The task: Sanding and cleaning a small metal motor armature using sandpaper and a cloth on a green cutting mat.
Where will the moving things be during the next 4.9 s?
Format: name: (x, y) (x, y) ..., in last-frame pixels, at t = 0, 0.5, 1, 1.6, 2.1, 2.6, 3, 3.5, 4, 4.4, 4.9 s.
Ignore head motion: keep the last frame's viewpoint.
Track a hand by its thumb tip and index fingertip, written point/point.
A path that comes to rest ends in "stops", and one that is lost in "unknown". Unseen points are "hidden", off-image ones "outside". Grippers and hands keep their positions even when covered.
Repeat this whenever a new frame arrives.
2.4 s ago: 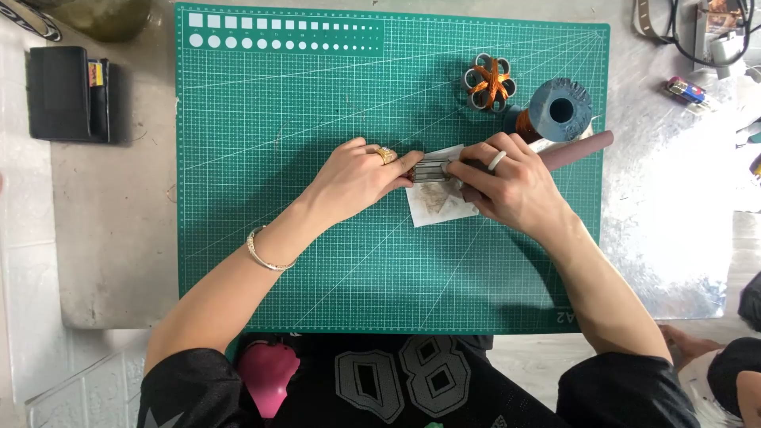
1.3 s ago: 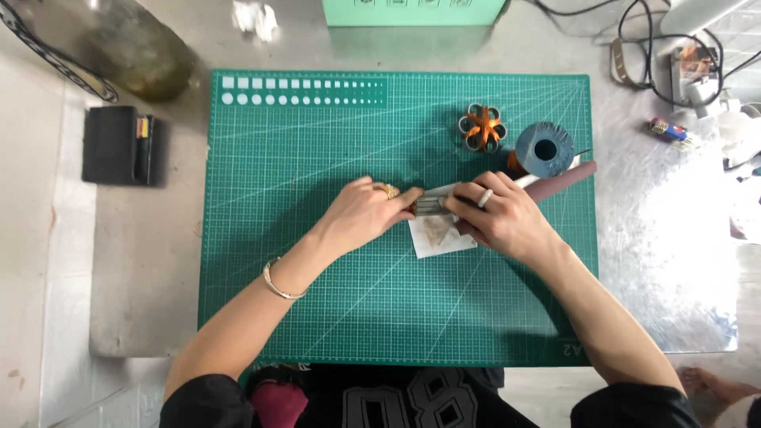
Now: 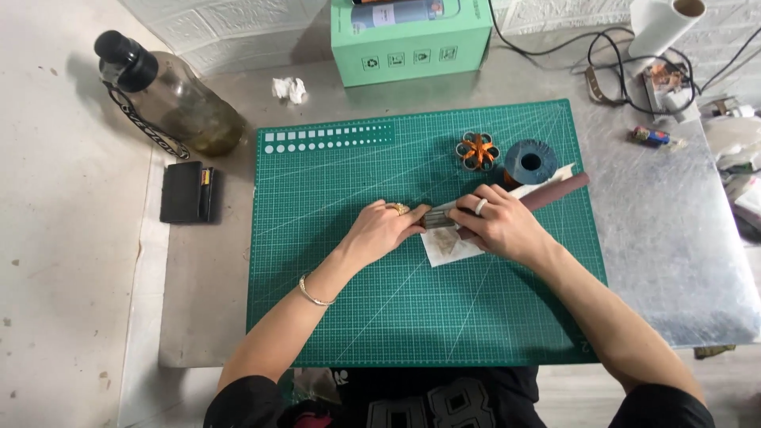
right hand: (452, 233)/(454, 217) (450, 232)/(456, 216) (450, 225)/(451, 213) (451, 220)/(453, 211) (452, 221)/(454, 213) (451, 222)/(453, 213) (450, 221)/(452, 213) (451, 222)/(453, 214) (451, 219)/(454, 212) (450, 221)/(451, 214) (468, 212)/(462, 208)

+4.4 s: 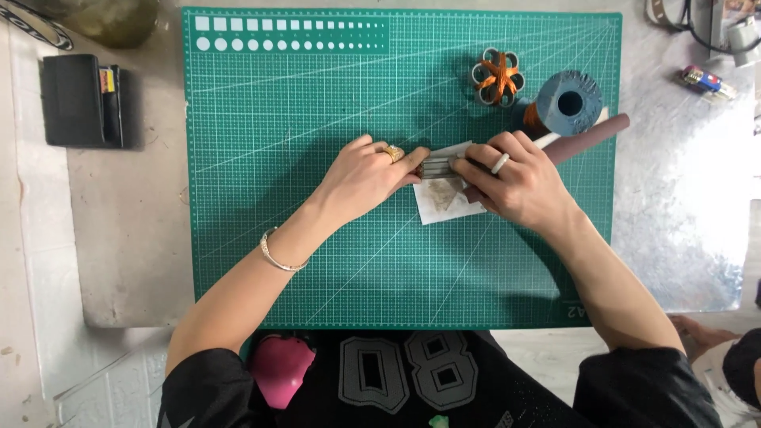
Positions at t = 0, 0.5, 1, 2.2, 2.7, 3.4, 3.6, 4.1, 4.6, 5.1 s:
right hand: (458, 177)/(459, 167) (481, 167)/(474, 160) (465, 177)/(459, 168) (466, 180)/(461, 170) (465, 178)/(460, 172) (467, 178)/(462, 171) (469, 182)/(462, 175) (469, 184)/(461, 171) (460, 189)/(458, 170) (464, 191)/(461, 169)

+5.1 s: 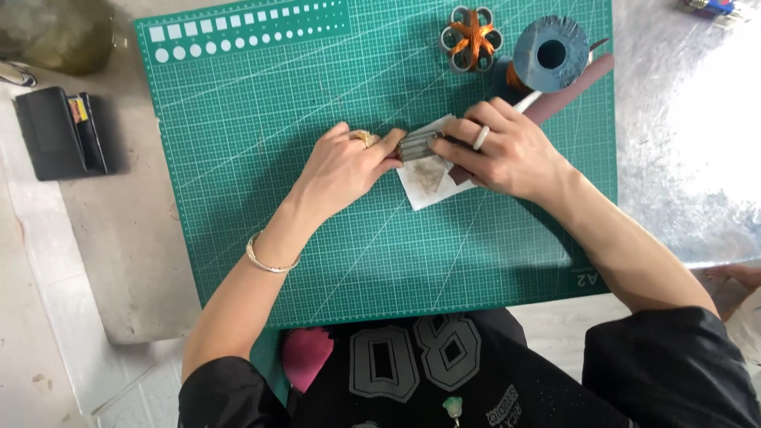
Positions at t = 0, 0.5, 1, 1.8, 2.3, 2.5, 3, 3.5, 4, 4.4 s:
small metal motor armature: (415, 145) (415, 146) (418, 147) (415, 151) (415, 152) (413, 156) (413, 159) (407, 159) stops
folded reddish-brown sandpaper strip: (536, 111) (533, 110) (551, 109) (528, 123) (528, 117) (531, 115) (547, 148) (524, 142) (526, 135) (524, 127)
left hand: (403, 165)/(400, 136) (402, 164)/(395, 145) (396, 163)/(404, 135) (403, 169)/(401, 142) (398, 168)/(396, 143) (395, 170)/(400, 150) (395, 178)/(393, 150) (394, 176)/(393, 149) stops
right hand: (440, 172)/(438, 147) (440, 158)/(437, 146) (459, 134)/(445, 132) (429, 167)/(429, 157) (474, 138)/(482, 146) (456, 145)/(474, 148) (463, 159)/(456, 165) (441, 169)/(433, 170) (441, 172)/(433, 170) (441, 166)/(432, 161)

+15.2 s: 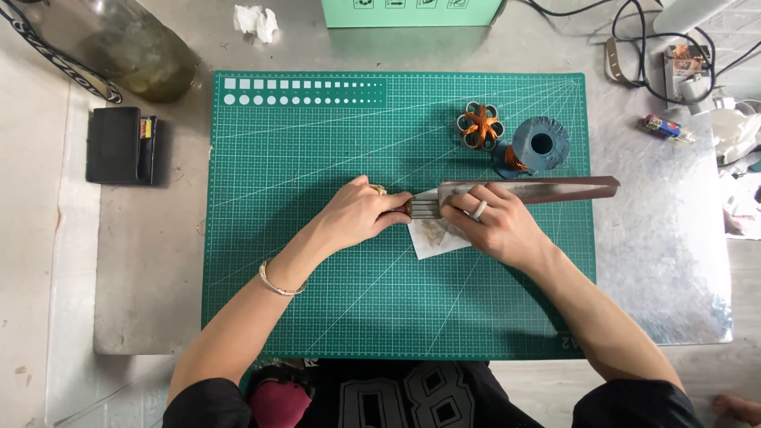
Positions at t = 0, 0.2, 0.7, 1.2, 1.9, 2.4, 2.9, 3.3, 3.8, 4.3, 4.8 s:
folded reddish-brown sandpaper strip: (528, 190) (529, 192) (528, 197) (523, 199) (522, 199) (522, 199) (522, 199) (521, 199) (522, 198) (523, 200) (523, 205)

